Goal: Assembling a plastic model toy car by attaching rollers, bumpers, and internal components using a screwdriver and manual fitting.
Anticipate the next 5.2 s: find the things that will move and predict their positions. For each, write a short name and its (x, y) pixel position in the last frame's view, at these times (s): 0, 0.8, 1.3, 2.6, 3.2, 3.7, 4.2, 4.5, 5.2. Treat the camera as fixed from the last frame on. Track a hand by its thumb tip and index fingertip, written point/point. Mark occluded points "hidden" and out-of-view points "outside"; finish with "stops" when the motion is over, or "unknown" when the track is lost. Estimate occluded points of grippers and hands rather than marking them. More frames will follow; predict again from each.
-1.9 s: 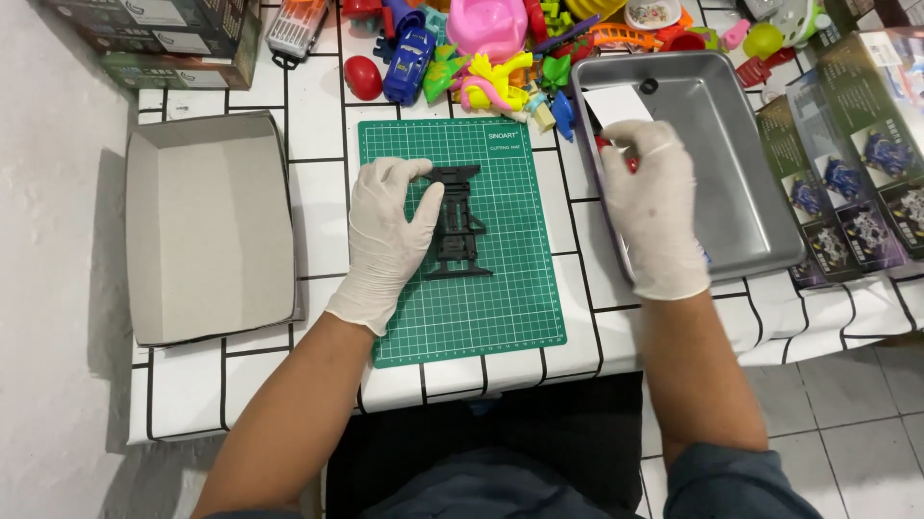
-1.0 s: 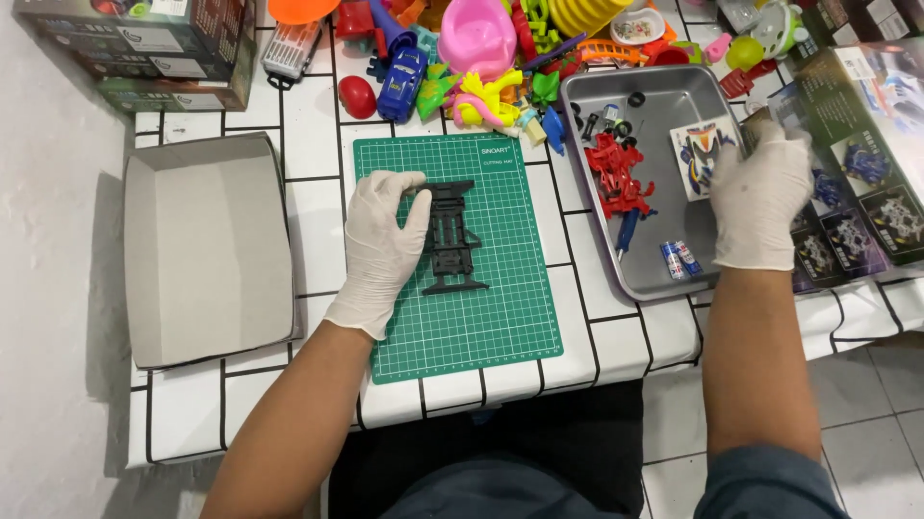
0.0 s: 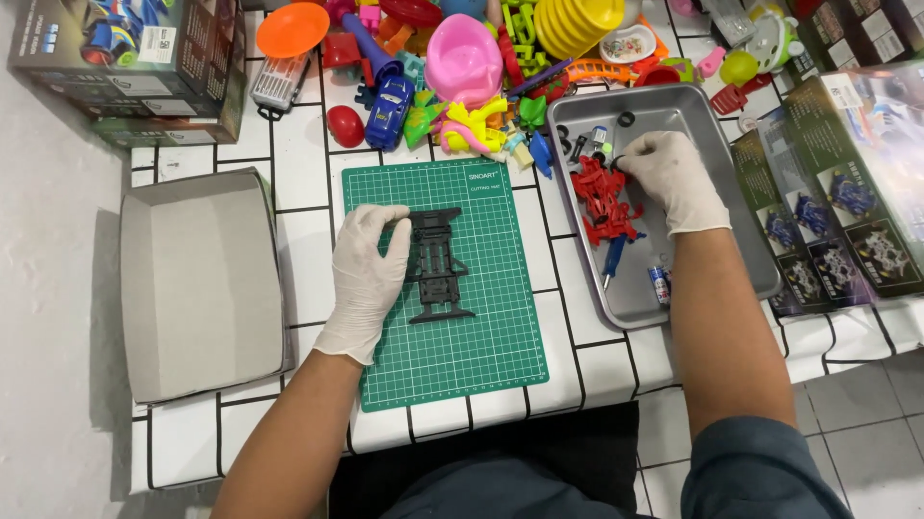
black wheel: (618, 163) (619, 139) (444, 210) (439, 223) (440, 228) (429, 221) (446, 212) (490, 169) (476, 188)
left hand: (406, 221)/(407, 212) (408, 222)/(410, 213) (435, 221)/(430, 196) (434, 232)/(431, 207) (436, 234)/(429, 214) (426, 221)/(414, 201) (422, 215)/(423, 190) (405, 208)/(388, 167) (409, 212)/(396, 175)
right hand: (622, 161)/(622, 155) (622, 154)/(614, 132) (442, 213)/(449, 201) (448, 230)/(452, 214) (444, 231)/(443, 216) (434, 240)/(440, 199) (453, 213)/(456, 199) (487, 177)/(489, 165) (478, 200)/(473, 181)

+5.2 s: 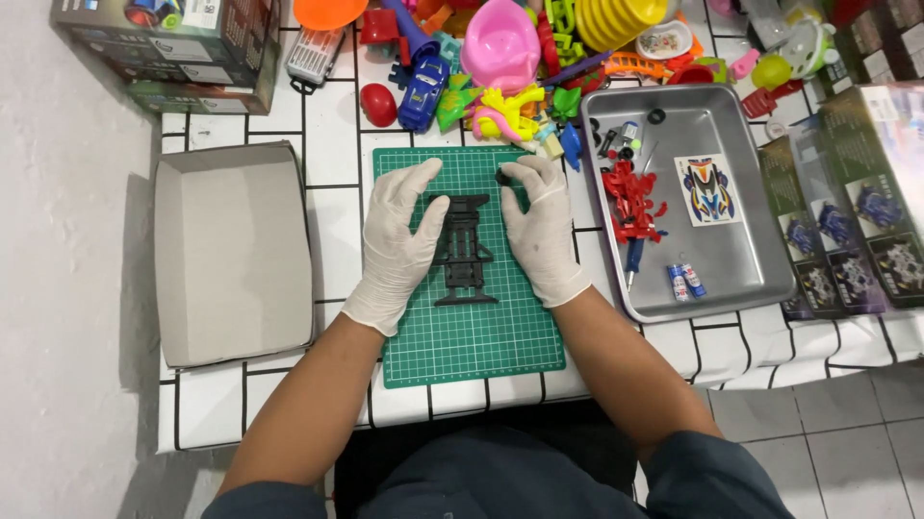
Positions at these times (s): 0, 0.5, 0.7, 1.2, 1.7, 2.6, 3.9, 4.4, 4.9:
black wheel: hidden hidden hidden hidden hidden hidden (654, 170) (491, 217) (489, 238)
small black plastic clip: hidden hidden (623, 219) (595, 202) (436, 158) stops
left hand: (444, 196)/(435, 159) (465, 211)/(464, 184) (460, 208)/(460, 182) (437, 192)/(437, 171) (393, 179)/(392, 162) (445, 185)/(447, 174) (625, 145)/(617, 138) (491, 228)/(489, 197) (489, 248)/(488, 215)
right hand: (506, 188)/(504, 168) (645, 218)/(635, 208) (636, 224)/(632, 215) (593, 220)/(593, 202) (450, 163)/(448, 158) (634, 144)/(620, 134) (654, 185)/(667, 146) (495, 231)/(504, 206) (481, 246)/(499, 210)

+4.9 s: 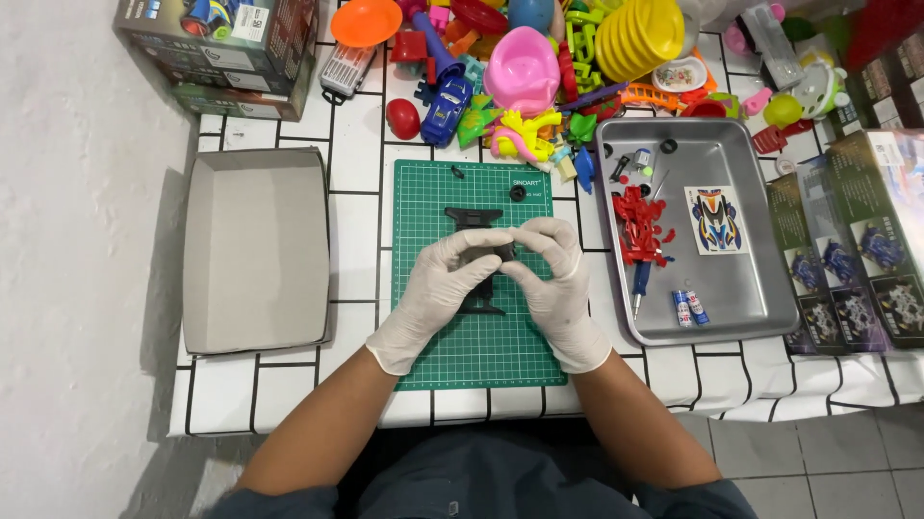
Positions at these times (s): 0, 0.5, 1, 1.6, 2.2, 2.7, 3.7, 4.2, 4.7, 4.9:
black wheel: (505, 251) (509, 258) (497, 250) (524, 177) stops
black wheel: hidden hidden hidden hidden hidden hidden (656, 187) (567, 202) (522, 220) (517, 225)
left hand: (505, 261)/(506, 229) (516, 268)/(516, 242) (497, 244)/(501, 233) (440, 205)/(425, 170) (440, 203)/(426, 168) (520, 209)/(517, 199) (616, 144)/(610, 144) (546, 201)/(547, 176) (517, 224)/(520, 201) (524, 240)/(520, 206)
right hand: (498, 258)/(517, 225) (497, 263)/(511, 250) (484, 264)/(506, 230) (523, 183)/(530, 163) (514, 204)/(518, 168) (649, 192)/(638, 176) (649, 191)/(647, 181) (563, 208)/(571, 184) (532, 219)/(529, 216) (527, 225)/(531, 209)

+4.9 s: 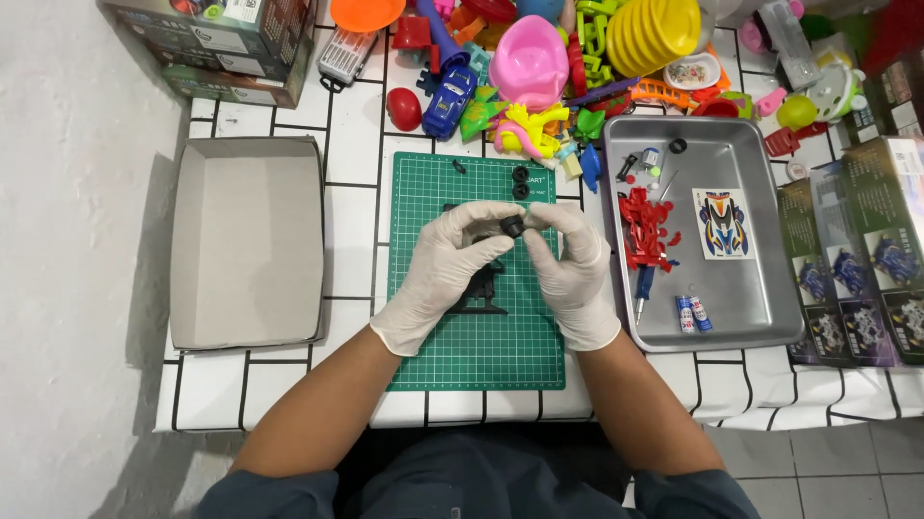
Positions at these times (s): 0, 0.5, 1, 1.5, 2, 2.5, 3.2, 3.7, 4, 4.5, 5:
black wheel: (513, 226) (513, 226) (511, 226) (505, 213) (541, 189) stops
black wheel: hidden hidden hidden hidden hidden hidden hidden (666, 188) (726, 180) (732, 188) (680, 178)
black rubber tire: (677, 146) (677, 146) (677, 146) (677, 146) (677, 146) (677, 146) (677, 146) (677, 146) (677, 146) (662, 150) (641, 155)
left hand: (520, 241)/(517, 205) (510, 238)/(513, 209) (506, 230)/(511, 208) (497, 222)/(494, 199) (449, 199)/(450, 173) (456, 202)/(457, 176) (459, 200)/(463, 177) (504, 198)/(514, 178) (650, 174)/(654, 150) (687, 132)/(685, 129) (636, 162)/(634, 148)
right hand: (524, 225)/(529, 208) (511, 236)/(519, 213) (511, 232)/(516, 219) (504, 225)/(514, 200) (542, 198)/(547, 180) (537, 200)/(539, 186) (621, 188)/(614, 184) (641, 199)/(635, 188) (719, 189)/(740, 156) (720, 197)/(740, 171) (664, 191)/(689, 161)

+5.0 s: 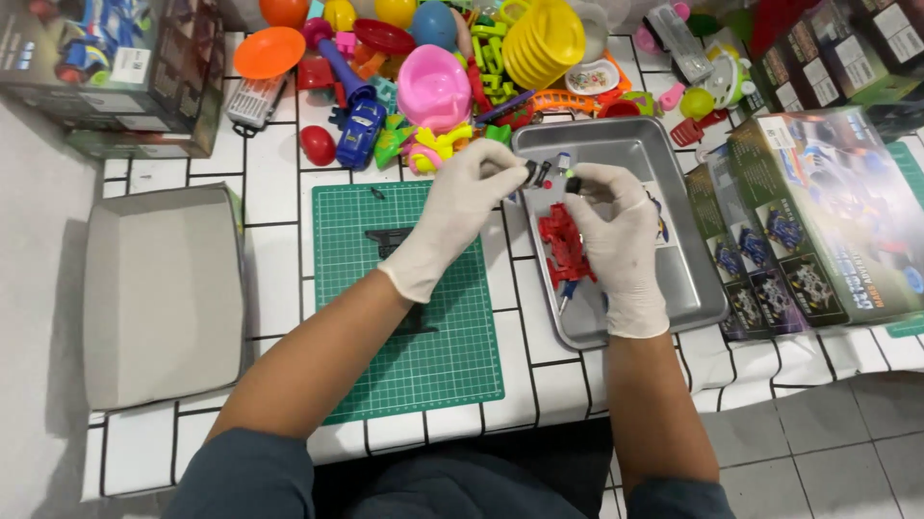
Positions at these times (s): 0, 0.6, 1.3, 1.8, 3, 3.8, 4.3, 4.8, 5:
black wheel: (573, 185) (387, 229) (388, 239) (380, 242) (383, 243) (466, 190) (454, 194) stops
black rubber tire: (528, 169) (392, 228) hidden hidden hidden hidden hidden hidden hidden
left hand: (527, 175)/(524, 163) (386, 233)/(384, 209) (399, 250)/(393, 215) (393, 249)/(385, 219) (387, 242)/(379, 219) (331, 225)/(333, 197) stops
right hand: (563, 198)/(577, 168) (384, 241)/(390, 217) (388, 243)/(397, 223) (384, 249)/(392, 222) (388, 260)/(404, 205) (469, 202)/(477, 176) (457, 212)/(458, 186) stops

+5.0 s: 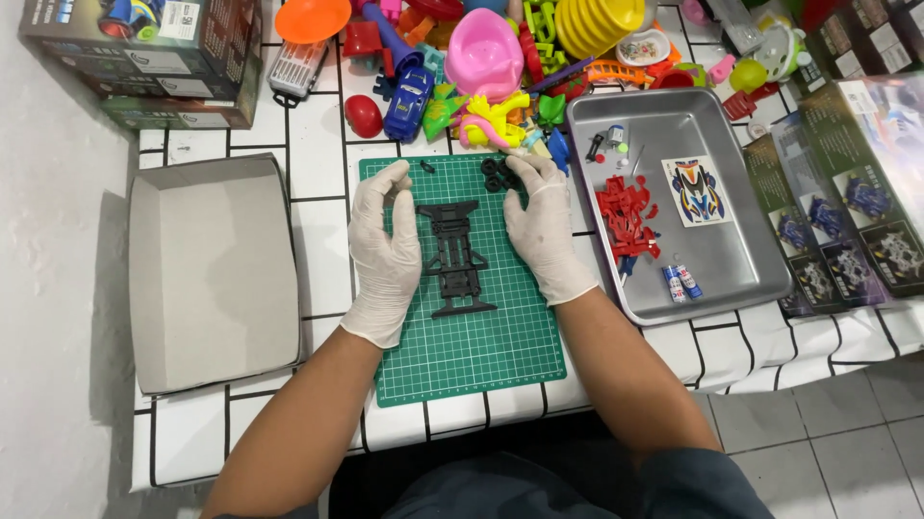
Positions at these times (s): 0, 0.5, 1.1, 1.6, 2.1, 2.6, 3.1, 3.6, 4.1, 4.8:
red car body shell: (627, 218) (627, 218) (623, 219) (677, 193) (683, 183) (507, 235) (503, 239) (523, 237) (514, 240) (502, 252)
left hand: (399, 192)/(405, 166) (410, 194)/(415, 168) (409, 197)/(417, 172) (415, 200)/(419, 174) (430, 207)/(434, 181) (481, 230)/(498, 204) (502, 254)/(506, 219) (478, 262)/(473, 208) (468, 291)/(456, 222) (463, 294)/(445, 211)
right hand: (512, 193)/(509, 160) (644, 199)/(659, 181) (633, 208)/(638, 198) (689, 193)/(700, 181) (692, 192)/(707, 183) (524, 256)/(534, 251) (554, 272)/(552, 269) (548, 255)/(545, 251) (540, 262)/(542, 254) (504, 294)/(500, 283)

